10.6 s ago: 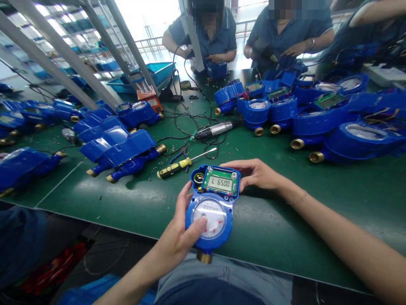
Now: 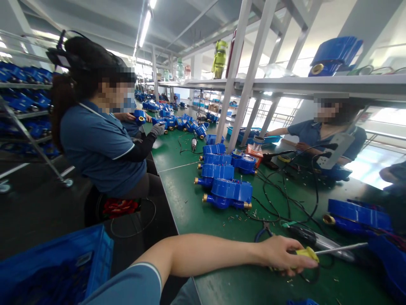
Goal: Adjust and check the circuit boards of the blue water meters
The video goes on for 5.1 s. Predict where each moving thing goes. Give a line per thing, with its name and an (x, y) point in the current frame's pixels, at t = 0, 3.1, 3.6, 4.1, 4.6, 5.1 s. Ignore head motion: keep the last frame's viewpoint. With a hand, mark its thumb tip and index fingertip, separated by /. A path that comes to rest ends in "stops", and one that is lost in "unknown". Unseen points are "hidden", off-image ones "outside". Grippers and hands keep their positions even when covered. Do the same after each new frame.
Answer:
blue water meter with exposed circuit board: (303, 302) hidden hidden outside (336, 290) (334, 277)
blue water meter with exposed circuit board: (228, 194) (228, 194) (228, 194) (228, 194) (228, 195) (228, 206)
yellow and black screwdriver: (309, 254) (279, 231) (280, 234) (270, 219) (213, 183) (210, 190)
left hand: (321, 269)/(311, 264) (301, 240)/(292, 244) (297, 241)/(297, 247) (288, 227)/(279, 229) (222, 185)/(220, 179) (225, 195)/(220, 196)

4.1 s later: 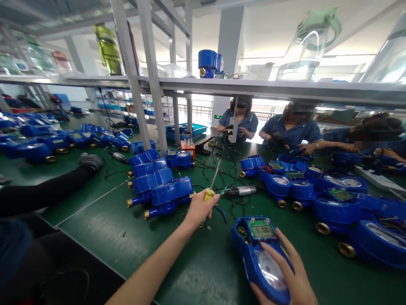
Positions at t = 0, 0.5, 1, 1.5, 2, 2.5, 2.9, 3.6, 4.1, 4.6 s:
blue water meter with exposed circuit board: (261, 254) (250, 213) (248, 206) stops
blue water meter with exposed circuit board: (170, 197) (172, 196) (173, 206) (184, 219) (242, 277) (246, 274) (242, 280) (246, 277) (248, 274) (239, 277)
yellow and black screwdriver: (209, 196) (151, 193) (149, 202) (165, 213) (209, 246) (179, 231) (182, 228) (191, 238) (194, 241) (197, 244)
left hand: (220, 194)/(217, 198) (161, 190)/(158, 186) (165, 199)/(163, 201) (180, 211)/(177, 202) (227, 256)/(221, 224) (195, 242)/(192, 217) (194, 240)/(202, 231) (191, 239)/(211, 230) unknown
right hand: (260, 273)/(262, 244) (249, 225)/(249, 204) (199, 222)/(209, 205) (184, 202)/(186, 200) (243, 262)/(235, 245) (239, 254)/(248, 214) (229, 245)/(237, 219) (239, 237)/(242, 223) (251, 277)/(245, 222) (244, 288)/(252, 231)

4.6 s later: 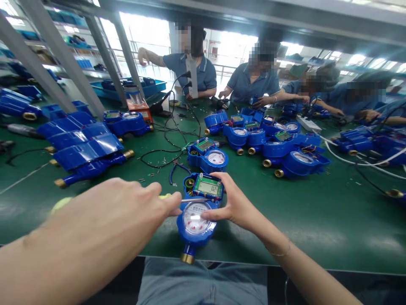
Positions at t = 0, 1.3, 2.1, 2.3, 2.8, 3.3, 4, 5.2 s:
blue water meter with exposed circuit board: (199, 212) (200, 210) (200, 209) (199, 210) (198, 212) (199, 213) (204, 210) (203, 204)
yellow and black screwdriver: (155, 200) hidden (147, 189) stops
right hand: (201, 218)/(209, 176) (203, 213)/(216, 177) (205, 195)/(212, 178) (203, 195)/(211, 177) (200, 199)/(209, 177) (201, 206)/(210, 175) (202, 216)/(236, 181) (213, 210)/(233, 186)

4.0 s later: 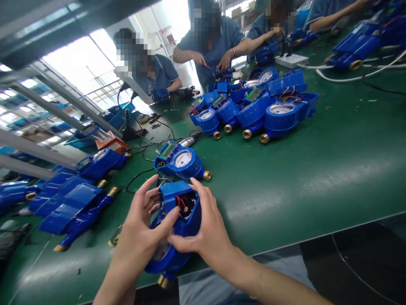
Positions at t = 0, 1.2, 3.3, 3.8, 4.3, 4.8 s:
blue water meter with exposed circuit board: (173, 225) (170, 219) hidden (306, 145) (307, 137) (307, 137)
left hand: (178, 204)/(158, 176) (168, 193)/(161, 174) unknown
right hand: (169, 234)/(191, 181) (176, 224)/(193, 187) unknown

